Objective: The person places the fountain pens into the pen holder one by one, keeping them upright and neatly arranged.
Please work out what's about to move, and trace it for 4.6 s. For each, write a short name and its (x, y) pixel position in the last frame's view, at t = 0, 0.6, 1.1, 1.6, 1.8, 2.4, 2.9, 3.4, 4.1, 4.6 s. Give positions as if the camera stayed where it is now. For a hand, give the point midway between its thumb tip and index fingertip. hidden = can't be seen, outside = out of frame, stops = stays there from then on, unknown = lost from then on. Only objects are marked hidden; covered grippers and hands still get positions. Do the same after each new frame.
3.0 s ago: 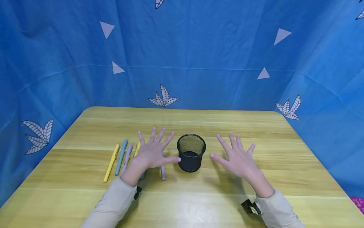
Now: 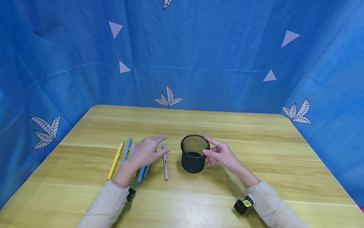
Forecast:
left hand: (170, 143) (162, 143) (155, 143) (148, 143) (145, 143) (133, 142) (124, 143) (120, 150) stops

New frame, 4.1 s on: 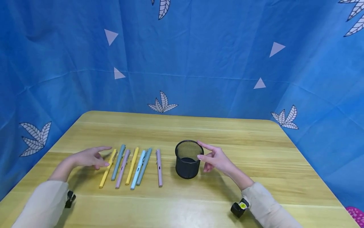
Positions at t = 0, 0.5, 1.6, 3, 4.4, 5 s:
yellow fountain pen: (108, 168) (108, 168) (106, 166) (108, 156) (132, 145) (140, 144)
left hand: (113, 156) (114, 155) (117, 156) (117, 144) (137, 131) (145, 128)

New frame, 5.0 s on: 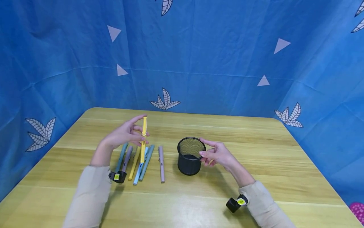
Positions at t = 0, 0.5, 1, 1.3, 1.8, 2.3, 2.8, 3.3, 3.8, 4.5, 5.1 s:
yellow fountain pen: (143, 139) (151, 137) (160, 133) (164, 133) (166, 128) (173, 126) (182, 129) (186, 132) (188, 138) (187, 143) (187, 146)
left hand: (148, 125) (155, 122) (164, 118) (168, 118) (168, 112) (173, 110) (181, 114) (185, 119) (189, 125) (190, 134) (190, 132)

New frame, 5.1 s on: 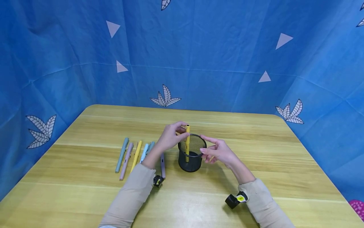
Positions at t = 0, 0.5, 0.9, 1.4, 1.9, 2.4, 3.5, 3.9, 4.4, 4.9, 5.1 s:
left hand: (190, 129) (189, 127) (185, 127) (179, 127) (174, 126) (167, 125) (153, 128) (146, 128) (140, 127) (133, 130) (131, 131)

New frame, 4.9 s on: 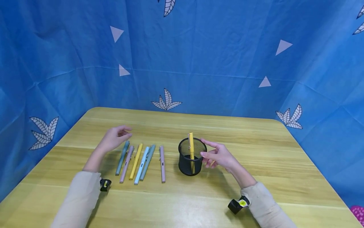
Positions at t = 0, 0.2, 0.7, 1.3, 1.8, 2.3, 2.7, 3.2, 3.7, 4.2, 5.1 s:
teal fountain pen: (122, 158) (122, 158) (122, 158) (122, 158) (122, 158) (122, 158) (122, 158) (122, 157) (121, 157) (120, 157) (121, 150)
left hand: (134, 132) (133, 133) (130, 134) (130, 139) (130, 143) (131, 144) (131, 144) (131, 146) (130, 147) (129, 146) (130, 139)

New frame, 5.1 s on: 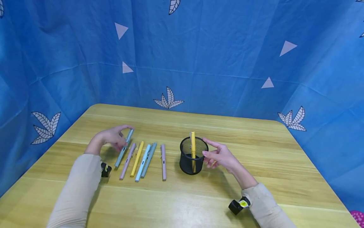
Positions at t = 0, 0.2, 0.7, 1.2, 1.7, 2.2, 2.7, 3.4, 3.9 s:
teal fountain pen: (124, 148) (126, 146) (132, 144) (144, 142) (152, 138) (159, 136) (165, 133) (170, 131) (177, 130)
left hand: (132, 136) (134, 135) (141, 132) (151, 130) (159, 126) (164, 123) (167, 120) (172, 117) (179, 116)

